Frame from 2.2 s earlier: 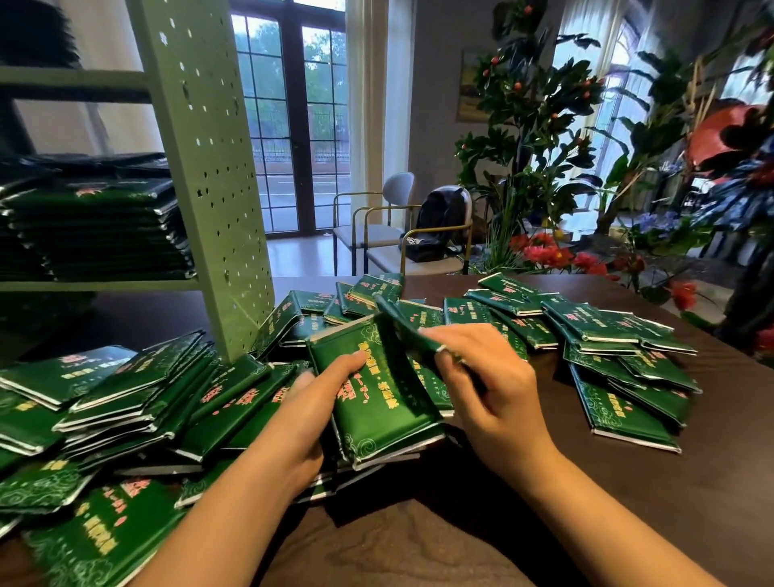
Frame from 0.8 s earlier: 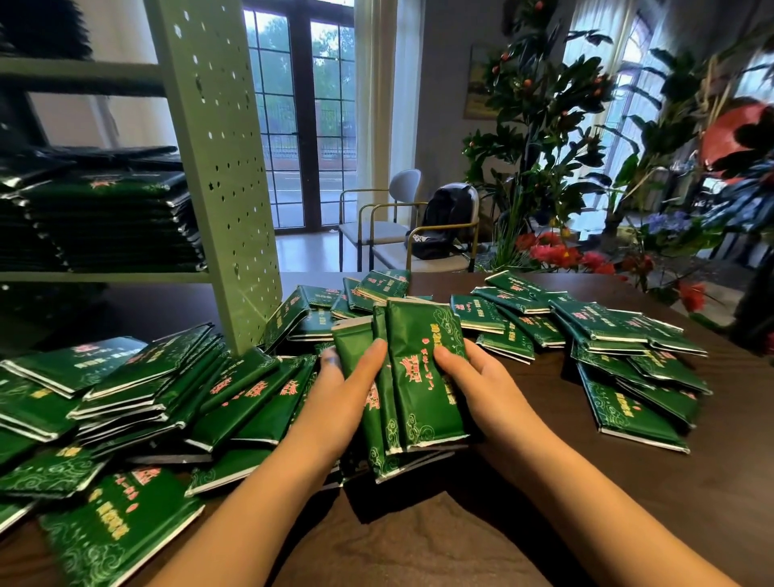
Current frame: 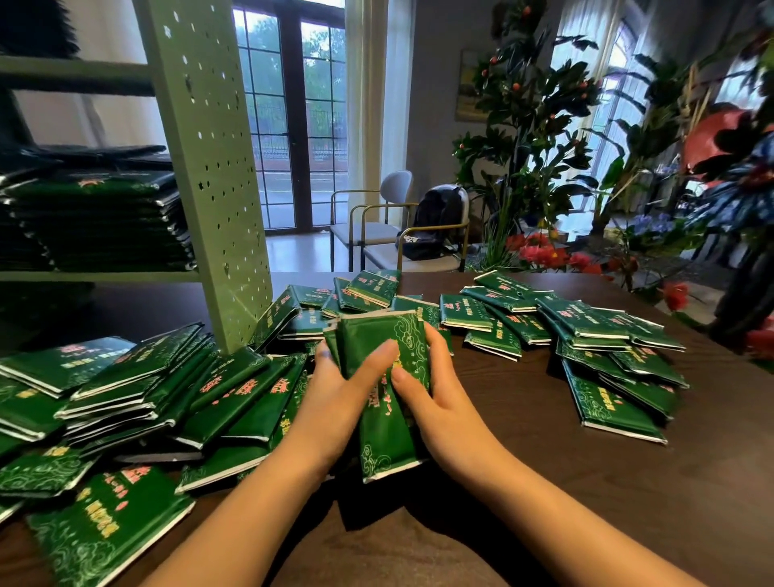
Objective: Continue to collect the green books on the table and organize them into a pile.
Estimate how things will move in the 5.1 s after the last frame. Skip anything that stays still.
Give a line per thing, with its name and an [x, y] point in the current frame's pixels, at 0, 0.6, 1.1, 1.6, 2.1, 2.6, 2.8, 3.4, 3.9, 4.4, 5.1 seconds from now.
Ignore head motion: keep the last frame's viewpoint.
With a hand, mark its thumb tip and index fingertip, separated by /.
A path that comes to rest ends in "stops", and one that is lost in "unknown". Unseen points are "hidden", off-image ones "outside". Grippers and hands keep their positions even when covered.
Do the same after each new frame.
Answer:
stack of green books: [382, 393] [447, 414] [480, 376] [474, 383] [469, 377] [427, 355] [412, 357] [437, 360] [505, 398] [449, 445] [414, 469]
green book: [387, 390] [449, 410] [483, 371] [476, 378] [470, 372] [428, 350] [414, 351] hidden hidden hidden hidden
small bunch of green books: [582, 323] [582, 323] [582, 323] [567, 318] [540, 359] [513, 357] [517, 324] [450, 325] [516, 392] hidden hidden
left hand: [397, 341]/[374, 326] [477, 400]/[446, 367] [494, 357]/[462, 344] [494, 361]/[454, 353] [488, 352]/[448, 349] [439, 327]/[400, 329] [418, 326]/[389, 334] [435, 311]/[368, 313] [531, 400]/[439, 300] [473, 491]/[428, 356] [464, 524]/[345, 358]
right hand: [388, 367]/[406, 316] [479, 373]/[471, 327] [568, 350]/[563, 326] [547, 330]/[562, 297] [531, 356]/[533, 360] [513, 358]/[511, 293] [518, 316]/[530, 270] [447, 334]/[478, 268] [548, 343]/[488, 339] [495, 355]/[441, 330] [482, 339]/[410, 329]

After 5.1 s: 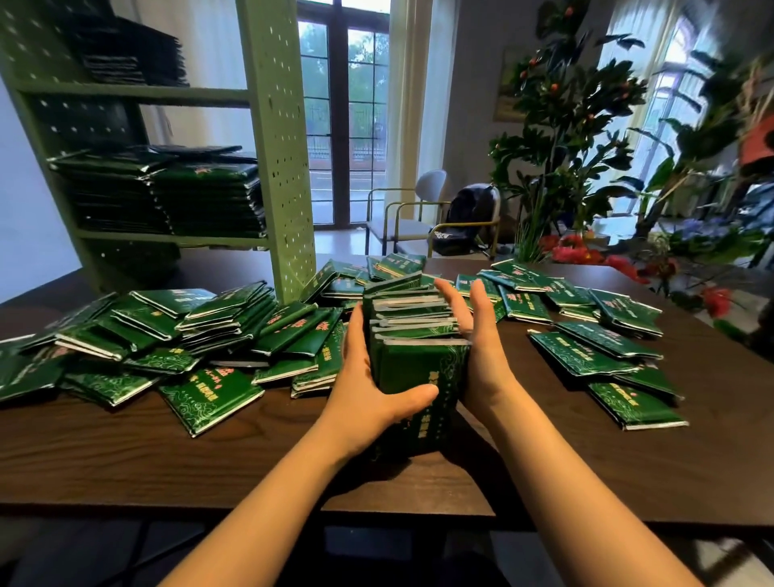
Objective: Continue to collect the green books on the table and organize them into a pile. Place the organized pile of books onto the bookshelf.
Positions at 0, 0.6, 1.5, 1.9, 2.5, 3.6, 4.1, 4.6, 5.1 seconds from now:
stack of green books: [415, 369] [417, 374] [255, 249] [173, 131] [133, 15] [194, 67] [190, 67] [193, 67] [175, 55]
left hand: [443, 394]/[371, 296] [438, 400]/[391, 321] [219, 173]/[267, 204] [105, 17]/[171, 73] outside/[138, 4] outside/[159, 41] outside/[118, 8] [157, 16]/[145, 1] outside
right hand: [467, 281]/[419, 279] [457, 315]/[399, 323] [232, 227]/[235, 220] [134, 94]/[133, 124] outside/[100, 7] [190, 15]/[186, 41] [197, 15]/[210, 40] [196, 15]/[213, 33] outside/[214, 8]

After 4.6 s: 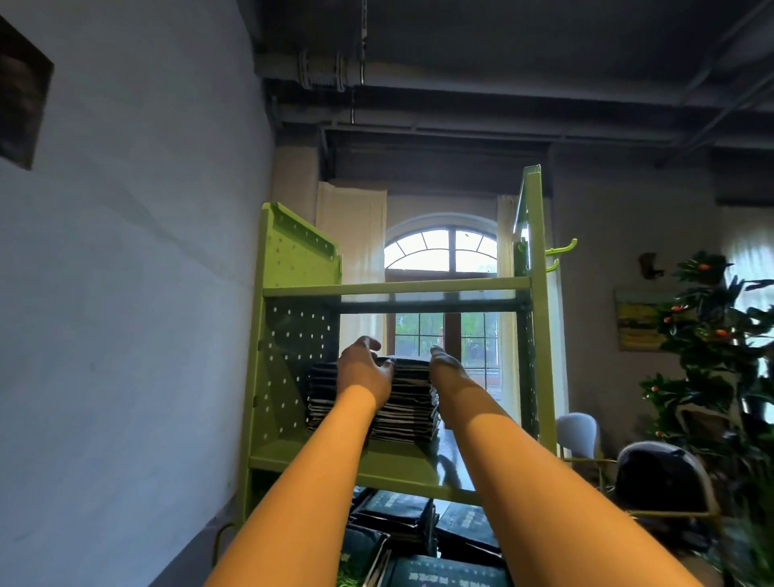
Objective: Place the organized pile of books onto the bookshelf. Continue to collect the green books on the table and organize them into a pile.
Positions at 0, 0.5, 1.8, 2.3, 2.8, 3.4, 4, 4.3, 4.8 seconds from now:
left hand: [390, 361]/[379, 346] [372, 361]/[363, 355] unknown
right hand: [426, 357]/[431, 363] [443, 353]/[449, 353] unknown

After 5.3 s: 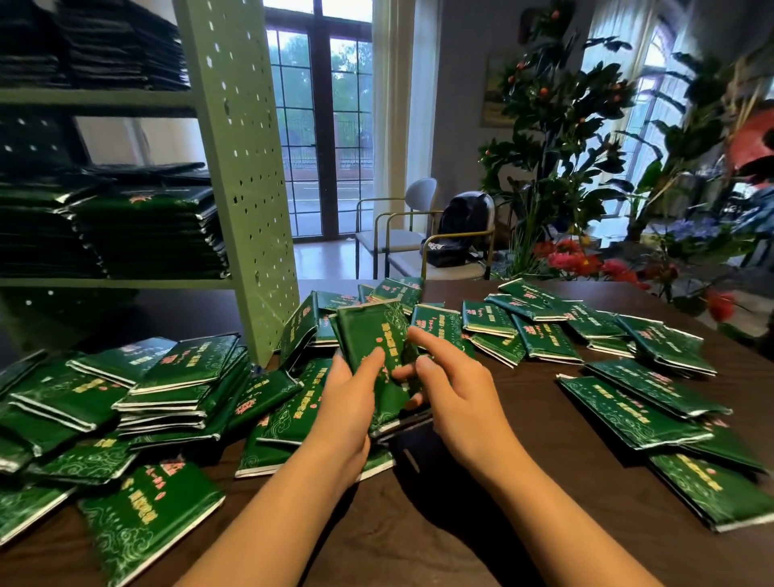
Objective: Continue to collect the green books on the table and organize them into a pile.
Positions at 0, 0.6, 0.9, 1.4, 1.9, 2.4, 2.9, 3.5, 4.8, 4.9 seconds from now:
stack of green books: [377, 366] [346, 347] [348, 352] [384, 373] [366, 367] [373, 365] [343, 349] [351, 351] [411, 373] [416, 379]
green book: [437, 324] [437, 324] [428, 327] [431, 313] [377, 340] [371, 356] hidden hidden hidden hidden
green book: hidden [417, 379] [417, 379] [417, 379] [417, 377] [417, 375] [417, 374] [449, 321] [412, 367] hidden
left hand: [383, 349]/[381, 338] [338, 334]/[356, 333] [345, 338]/[360, 341] [370, 358]/[385, 359] [342, 334]/[386, 340] [367, 348]/[372, 348] [335, 335]/[335, 339] [347, 339]/[343, 335] [403, 345]/[395, 336] [410, 349]/[405, 340]
right hand: [408, 354]/[398, 320] [419, 351]/[434, 308] [416, 353]/[421, 320] [453, 313]/[442, 333] [381, 371]/[367, 333] [404, 344]/[384, 326] [417, 374]/[453, 332] [466, 327]/[461, 288] [509, 356]/[508, 336] [534, 369]/[538, 346]

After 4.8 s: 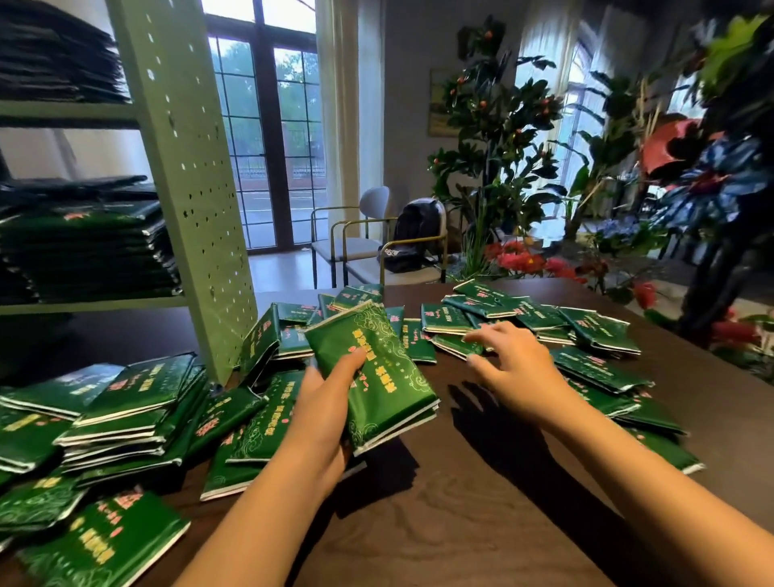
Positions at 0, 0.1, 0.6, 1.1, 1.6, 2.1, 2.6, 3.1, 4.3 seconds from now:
stack of green books: [375, 375] [381, 380] [390, 400] [389, 401] [386, 397] [385, 402] [389, 396] [383, 394] [399, 439]
green book: [593, 395] [593, 395] [552, 387] [529, 376] [462, 359] [385, 398] [389, 394] [384, 391] hidden
green book: hidden hidden hidden hidden [518, 409] [518, 409] [518, 409] [497, 383] [458, 429]
left hand: [366, 349]/[358, 341] [373, 352]/[368, 344] [390, 372]/[390, 366] [388, 373]/[389, 368] [383, 372]/[376, 367] [354, 326]/[353, 351] [387, 365]/[382, 370] [381, 360]/[384, 370] [399, 378]/[431, 414]
right hand: [466, 351]/[463, 333] [489, 362]/[491, 340] [539, 397]/[550, 374] [524, 371]/[520, 371] [479, 338]/[462, 351] [412, 371]/[406, 333] [456, 367]/[452, 349] [497, 401]/[511, 327] [453, 340]/[449, 327]

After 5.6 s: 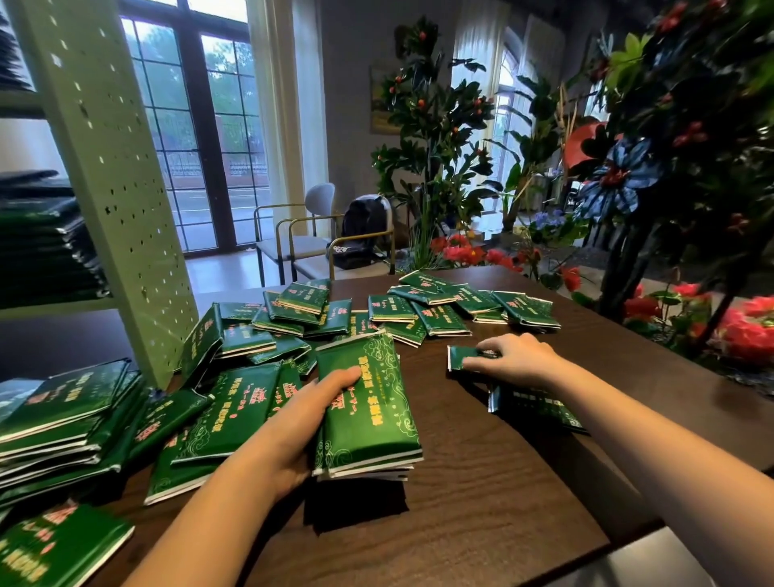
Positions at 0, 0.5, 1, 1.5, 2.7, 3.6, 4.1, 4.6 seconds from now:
stack of green books: [366, 407] [371, 411] [369, 414] [366, 411] [362, 430] [350, 405] [367, 398] [377, 426]
green book: [478, 361] [477, 360] [528, 381] [552, 401] [432, 405] [385, 371] [364, 397] hidden
green book: [538, 405] [538, 405] [538, 405] [583, 421] [431, 423] [361, 393] hidden hidden
left hand: [362, 371]/[374, 394] [366, 373]/[373, 397] [367, 375]/[376, 397] [365, 369]/[376, 390] [400, 391]/[370, 367] [347, 336]/[345, 354] [372, 374]/[348, 352] [393, 436]/[346, 349]
right hand: [462, 359]/[473, 344] [470, 357]/[479, 342] [516, 363]/[532, 371] [531, 389]/[530, 377] [403, 382]/[372, 327] [398, 326]/[386, 316] [374, 348]/[372, 309] [376, 389]/[393, 323]

